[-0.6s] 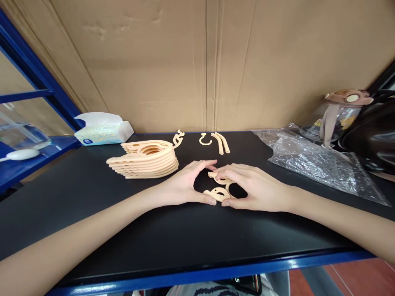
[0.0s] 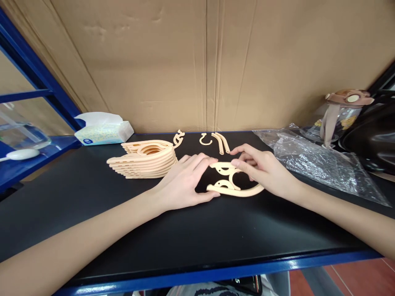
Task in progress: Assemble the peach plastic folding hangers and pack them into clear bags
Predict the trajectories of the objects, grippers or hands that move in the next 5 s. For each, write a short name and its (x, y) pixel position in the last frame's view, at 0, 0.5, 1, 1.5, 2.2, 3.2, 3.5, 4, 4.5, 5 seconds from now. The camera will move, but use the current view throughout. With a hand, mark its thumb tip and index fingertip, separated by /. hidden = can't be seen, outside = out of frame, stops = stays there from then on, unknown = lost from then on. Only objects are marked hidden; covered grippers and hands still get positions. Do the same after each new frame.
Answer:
folded peach plastic hanger: (235, 180) (227, 172) (226, 178) (226, 180) (225, 182) (145, 113) (144, 128) (143, 146) stops
left hand: (218, 192)/(217, 165) (217, 189)/(218, 155) (220, 198)/(225, 159) (220, 200)/(225, 160) (217, 200)/(226, 161) (151, 135)/(141, 92) unknown
right hand: (232, 163)/(232, 159) (232, 157)/(238, 172) (230, 162)/(228, 176) (227, 165)/(222, 175) (225, 175)/(221, 176) (239, 146)/(225, 167) (234, 152)/(224, 172) (228, 158)/(221, 176) stops

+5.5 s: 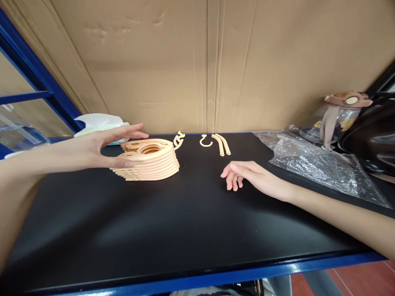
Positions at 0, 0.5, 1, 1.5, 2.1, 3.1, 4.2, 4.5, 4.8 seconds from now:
peach hanger hook: (206, 141) (206, 141) (206, 141) (206, 141) (206, 141) (209, 140) (233, 173) stops
curved peach hanger arm: (220, 143) (220, 143) (220, 143) (220, 143) (220, 143) (225, 145) (232, 156) (231, 158) (234, 161)
curved peach hanger arm: (225, 142) (225, 142) (225, 142) (225, 142) (225, 142) (231, 144) (235, 152) (234, 154) (236, 157)
notched peach hanger end piece: (179, 143) (179, 143) (179, 143) (179, 143) hidden (195, 141) (209, 168) (214, 178) (209, 177)
notched peach hanger end piece: (177, 137) (177, 137) (177, 137) (177, 137) (177, 137) (193, 136) (209, 162) (209, 157) (214, 169)
left hand: (136, 156)/(140, 126) (133, 161)/(138, 132) (131, 160)/(137, 132) (134, 161)/(139, 127) (205, 167)/(211, 153) (213, 157)/(209, 149) (221, 188)/(236, 183) (217, 178)/(221, 167) (204, 181)/(221, 169)
right hand: (230, 164)/(224, 180) (230, 165)/(224, 180) (230, 165)/(224, 180) (230, 165)/(224, 179) (229, 171)/(222, 152) (238, 164)/(229, 160) (247, 159)/(238, 152) stops

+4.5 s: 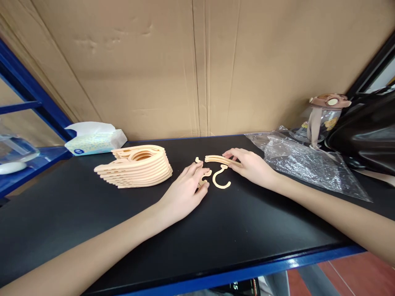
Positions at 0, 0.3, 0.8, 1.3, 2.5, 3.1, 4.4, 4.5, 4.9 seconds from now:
peach hanger hook: (220, 178) (220, 178) (220, 178) (220, 178) (206, 173) (210, 168) (220, 188) (220, 187) (218, 174)
curved peach hanger arm: (222, 162) (225, 164) (214, 170) (212, 173) (202, 168) (210, 171) (206, 175) (207, 177) (210, 189)
curved peach hanger arm: (223, 158) (225, 161) (215, 166) (216, 168) (210, 169) stops
notched peach hanger end piece: (202, 183) (197, 182) (186, 209) stops
notched peach hanger end piece: (197, 163) (202, 174) (189, 190) stops
left hand: (206, 183)/(210, 171) (194, 186)/(210, 174) (206, 179)/(212, 175) (202, 176)/(199, 178) (194, 164)/(194, 164) (203, 164)/(200, 163) (190, 151)/(189, 161) (191, 151)/(190, 161) (200, 161)/(198, 169)
right hand: (230, 163)/(224, 158) (233, 163)/(226, 158) (223, 170)/(212, 169) (220, 182)/(212, 180) (218, 178)/(221, 182) (216, 178)/(221, 184) (226, 186)/(226, 188) (227, 185)/(228, 187) (221, 178)/(223, 180)

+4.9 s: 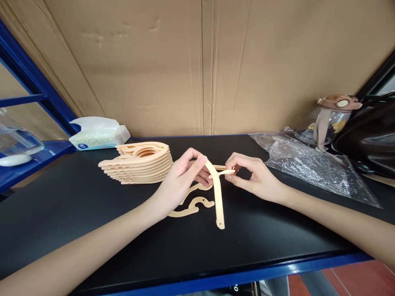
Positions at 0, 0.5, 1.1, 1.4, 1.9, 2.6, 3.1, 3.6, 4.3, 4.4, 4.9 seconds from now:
peach hanger hook: (225, 173) (225, 170) (225, 169) (223, 168) (218, 171) (226, 159) (226, 162) (226, 165) stops
curved peach hanger arm: (217, 188) (221, 202) (243, 202) (230, 204) (187, 202) (206, 179) (204, 190) (207, 191) (208, 190) (207, 189) (214, 190)
left hand: (208, 158)/(206, 167) (215, 166)/(212, 175) (213, 162)/(222, 178) (209, 160)/(213, 175) (213, 166)/(209, 180) (221, 176)/(223, 171) (217, 190)/(204, 199) (220, 194)/(214, 194) (219, 192)/(219, 185) (219, 191)/(219, 185) (222, 193)/(230, 181)
right hand: (229, 177)/(231, 179) (228, 169)/(230, 171) (229, 170)/(229, 173) (229, 171)/(228, 173) (228, 171)/(226, 174) (231, 163)/(229, 165) (225, 173)/(227, 162) (226, 177)/(228, 170) (228, 173)/(222, 160) (229, 173)/(221, 159) (227, 176)/(217, 162)

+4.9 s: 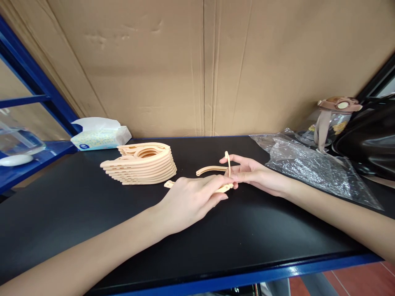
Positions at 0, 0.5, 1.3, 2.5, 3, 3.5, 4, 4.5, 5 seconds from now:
peach hanger hook: (228, 167) (228, 169) (228, 168) (211, 158) (203, 159) (203, 157) (206, 161) (204, 160) (208, 163)
curved peach hanger arm: (216, 191) (218, 192) (215, 191) (199, 186) (196, 192) (191, 193) (193, 196) stops
curved peach hanger arm: (215, 168) (215, 168) (215, 168) (223, 169) (225, 174) (225, 164) (232, 157) (229, 175) (227, 178)
left hand: (223, 194)/(231, 183) (222, 195)/(228, 191) (218, 194)/(222, 192) (216, 174)/(213, 185) (218, 175)/(217, 181) (212, 173)/(215, 170) (216, 176)/(216, 170) (215, 173)/(216, 172) (218, 176)/(220, 175)
right hand: (229, 177)/(219, 163) (228, 179)/(222, 169) (224, 178)/(228, 170) (228, 176)/(221, 171) (234, 170)/(223, 173) (226, 168)/(236, 174) (232, 165)/(224, 156) (227, 178)/(220, 175) (227, 182)/(225, 182)

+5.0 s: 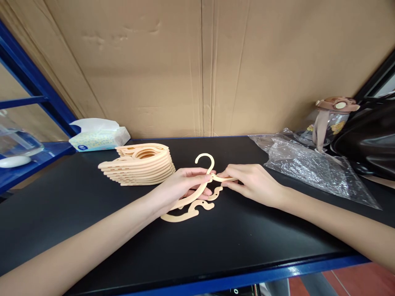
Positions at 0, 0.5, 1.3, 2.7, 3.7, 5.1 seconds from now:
peach hanger hook: (206, 164) (210, 165) (210, 164) (213, 162) (213, 162) (230, 157)
curved peach hanger arm: (191, 198) (191, 199) (192, 197) (194, 192) (192, 191) (216, 190)
curved peach hanger arm: (225, 178) (223, 182) (221, 184) (220, 188) (220, 185) (233, 148)
left hand: (215, 177)/(218, 175) (216, 181)/(220, 178) (216, 181)/(218, 181) (213, 178)/(219, 181) (212, 178)/(217, 187) (219, 194)/(218, 184)
right hand: (225, 182)/(223, 183) (223, 184)/(220, 184) (223, 188)/(219, 185) (221, 191)/(220, 188) (221, 188)/(220, 188) (236, 164)/(234, 163)

